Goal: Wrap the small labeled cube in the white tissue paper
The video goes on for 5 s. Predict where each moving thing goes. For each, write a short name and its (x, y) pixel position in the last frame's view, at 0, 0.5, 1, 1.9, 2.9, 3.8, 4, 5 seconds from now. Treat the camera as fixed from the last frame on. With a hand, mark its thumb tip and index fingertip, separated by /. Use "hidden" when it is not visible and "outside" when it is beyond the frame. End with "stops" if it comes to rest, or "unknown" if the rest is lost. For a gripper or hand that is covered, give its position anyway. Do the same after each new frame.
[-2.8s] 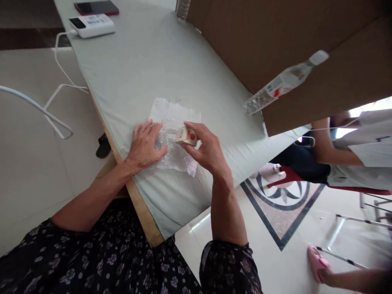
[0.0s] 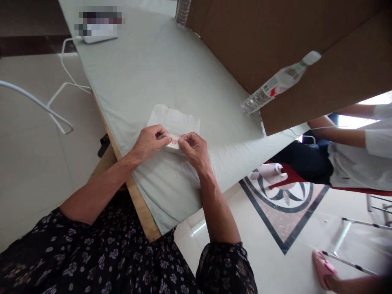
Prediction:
white tissue paper sheet: (175, 127) (174, 127) (174, 127) (172, 129) (182, 130) (184, 134) (183, 131) (179, 129)
left hand: (171, 138)/(164, 140) (169, 138)/(163, 140) (168, 139)/(164, 139) (151, 138)/(141, 128) (164, 143)/(172, 141) (170, 143)/(173, 144) stops
right hand: (180, 140)/(180, 142) (180, 139)/(181, 141) (171, 144)/(167, 144) (172, 142)/(166, 141) (178, 145)/(170, 144) (190, 147)/(199, 140) (182, 143)/(193, 133) (176, 142)/(179, 127)

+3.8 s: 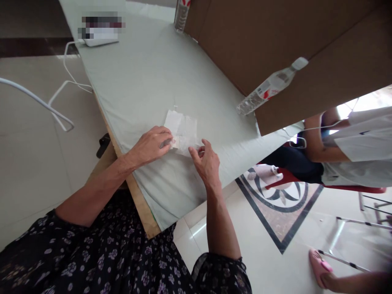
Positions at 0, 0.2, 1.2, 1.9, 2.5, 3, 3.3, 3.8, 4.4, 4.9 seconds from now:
white tissue paper sheet: (183, 134) (181, 131) (177, 129) (177, 129) (179, 132) (180, 136) (176, 141) (178, 136) (181, 134) (180, 134)
left hand: (169, 143)/(172, 143) (169, 143)/(172, 143) (168, 144)/(172, 143) (175, 142)/(171, 135) (171, 145)/(175, 134) (172, 145)/(177, 133) (172, 146)/(178, 133) (172, 145)/(180, 137) stops
right hand: (188, 146)/(197, 140) (181, 143)/(191, 133) (175, 141)/(177, 127) (177, 148)/(180, 126) (186, 139)/(183, 128) (188, 137)/(178, 121) (183, 132)/(172, 131) (181, 125)/(175, 120) (183, 121)/(189, 115) (184, 120)/(188, 118)

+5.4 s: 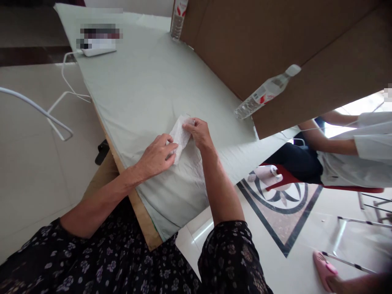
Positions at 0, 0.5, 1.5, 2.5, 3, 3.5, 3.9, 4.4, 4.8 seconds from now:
white tissue paper sheet: (180, 138) (179, 141) (170, 157) (170, 148) (171, 147) (170, 148) (168, 150) (167, 152) (166, 154)
left hand: (171, 152)/(177, 151) (171, 153)/(177, 147) (163, 160)/(171, 146) (168, 143)/(162, 149) (168, 149)/(169, 133) (168, 150)/(173, 145) (168, 150)/(172, 146) stops
right hand: (183, 124)/(186, 124) (178, 129)/(182, 130) (174, 164)/(168, 162) (165, 154)/(170, 133) (166, 149)/(174, 136) (167, 150)/(171, 136) (168, 148)/(173, 136) (171, 146)/(168, 146) (169, 152)/(165, 150)

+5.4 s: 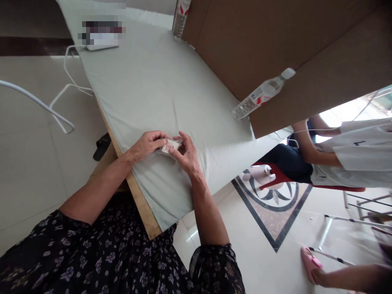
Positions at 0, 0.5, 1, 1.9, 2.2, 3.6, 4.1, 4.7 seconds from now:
left hand: (170, 142)/(170, 141) (168, 140)/(169, 139) (164, 135)/(164, 133) (168, 143)/(170, 137) (168, 143)/(170, 138) (168, 138)/(168, 140) (168, 143)/(169, 138) (169, 144)/(170, 140)
right hand: (169, 148)/(177, 131) (173, 145)/(177, 134) (166, 153)/(175, 132) (176, 140)/(175, 143) (179, 142)/(178, 145) (172, 151)/(178, 137) (177, 146)/(177, 142) (171, 145)/(170, 144)

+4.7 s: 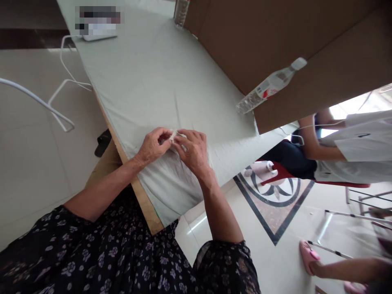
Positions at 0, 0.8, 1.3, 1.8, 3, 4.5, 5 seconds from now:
small cream cube with red label: (174, 140) (177, 142) (178, 135) hidden (176, 142) (175, 143) (226, 149)
white tissue paper sheet: (174, 140) (177, 140) (179, 131) (183, 128) (184, 134) (182, 146) (181, 140)
left hand: (170, 140)/(172, 136) (170, 141)/(171, 137) (171, 144)/(171, 130) (175, 141)/(174, 137) (157, 132)/(158, 127) (156, 145)/(161, 138) (156, 145)/(162, 131)
right hand: (173, 142)/(172, 140) (186, 127)/(182, 129) (193, 101)/(189, 104) (197, 85)/(195, 90) (201, 138)/(208, 128) (176, 149)/(179, 134) (219, 152)/(227, 142)

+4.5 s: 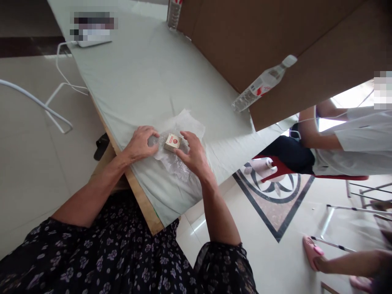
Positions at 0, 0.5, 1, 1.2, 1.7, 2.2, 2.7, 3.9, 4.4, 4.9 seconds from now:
small cream cube with red label: (173, 143) (223, 147) (223, 148) (223, 148) (223, 148) (223, 148) hidden (179, 135) stops
white tissue paper sheet: (179, 145) (178, 139) (175, 138) (170, 137) (172, 142) (176, 138) (175, 139) (174, 143) stops
left hand: (153, 145)/(158, 139) (154, 146)/(160, 131) (155, 148)/(161, 132) (149, 149)/(154, 136) (175, 132)/(176, 122) (175, 145)/(175, 131) (169, 150)/(168, 131) stops
right hand: (174, 148)/(176, 134) (216, 150)/(224, 140) (182, 145)/(184, 133) (177, 142)/(182, 129) (177, 142)/(182, 131) (176, 142)/(183, 131) (212, 140)/(218, 130) (176, 140)/(179, 127) (175, 139)/(178, 126) (174, 139)/(176, 127)

